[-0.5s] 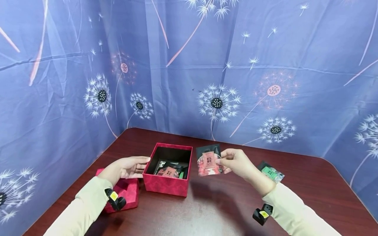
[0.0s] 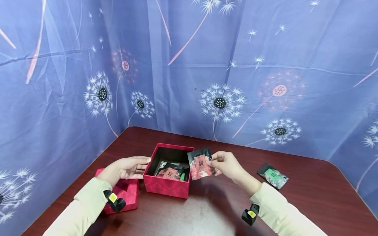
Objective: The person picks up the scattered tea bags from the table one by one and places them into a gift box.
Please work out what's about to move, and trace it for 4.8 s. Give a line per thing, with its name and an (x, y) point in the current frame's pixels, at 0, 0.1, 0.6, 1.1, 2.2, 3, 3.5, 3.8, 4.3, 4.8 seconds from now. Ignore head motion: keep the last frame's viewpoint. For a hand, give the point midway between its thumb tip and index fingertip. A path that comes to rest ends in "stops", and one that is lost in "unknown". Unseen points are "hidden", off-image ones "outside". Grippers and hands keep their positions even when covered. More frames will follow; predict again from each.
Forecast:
red-label tea bag: (201, 163) (201, 163) (192, 157) (184, 166) (175, 174) stops
right hand: (211, 163) (211, 162) (201, 156) (194, 164) (217, 162) (264, 158) (273, 166) (276, 172) (277, 175) (280, 177)

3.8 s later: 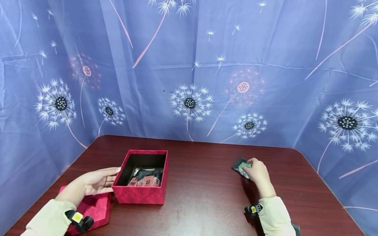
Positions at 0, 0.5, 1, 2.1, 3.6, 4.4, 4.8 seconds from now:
green-label tea bag: (243, 168) (243, 166) (245, 167) (242, 172) (220, 166) (195, 162) (184, 158)
right hand: (248, 165) (249, 168) (252, 169) (249, 173) (232, 165) (209, 159) (198, 156)

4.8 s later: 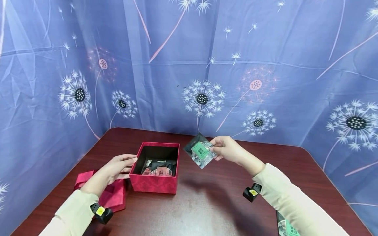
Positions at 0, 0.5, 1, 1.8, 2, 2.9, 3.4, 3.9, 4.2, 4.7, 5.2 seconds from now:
green-label tea bag: (201, 151) (190, 153) (181, 156) (178, 158) (175, 157) (163, 162) (163, 166) stops
right hand: (212, 150) (201, 151) (193, 154) (189, 153) (186, 152) (173, 152) (171, 158) (169, 161) (171, 160) (174, 162) (191, 169)

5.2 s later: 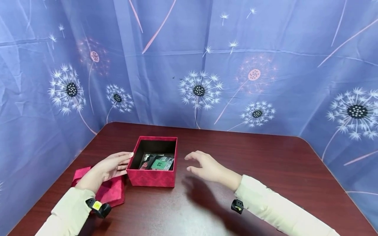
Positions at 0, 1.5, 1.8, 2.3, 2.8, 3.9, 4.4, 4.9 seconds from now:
green-label tea bag: (280, 201) (280, 201) (280, 201) (280, 201) (280, 201) (280, 201) (280, 201) (285, 213)
right hand: (189, 164) (226, 189) (229, 191) (237, 192) (242, 193) (266, 195) unknown

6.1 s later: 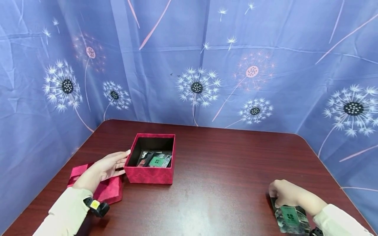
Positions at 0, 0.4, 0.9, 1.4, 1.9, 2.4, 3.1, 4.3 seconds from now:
green-label tea bag: (291, 217) (277, 210) (257, 203) (238, 187) (224, 176) (214, 172) (200, 162) hidden
right hand: (281, 201) (268, 195) (254, 186) (242, 173) (231, 164) (221, 161) (209, 154) unknown

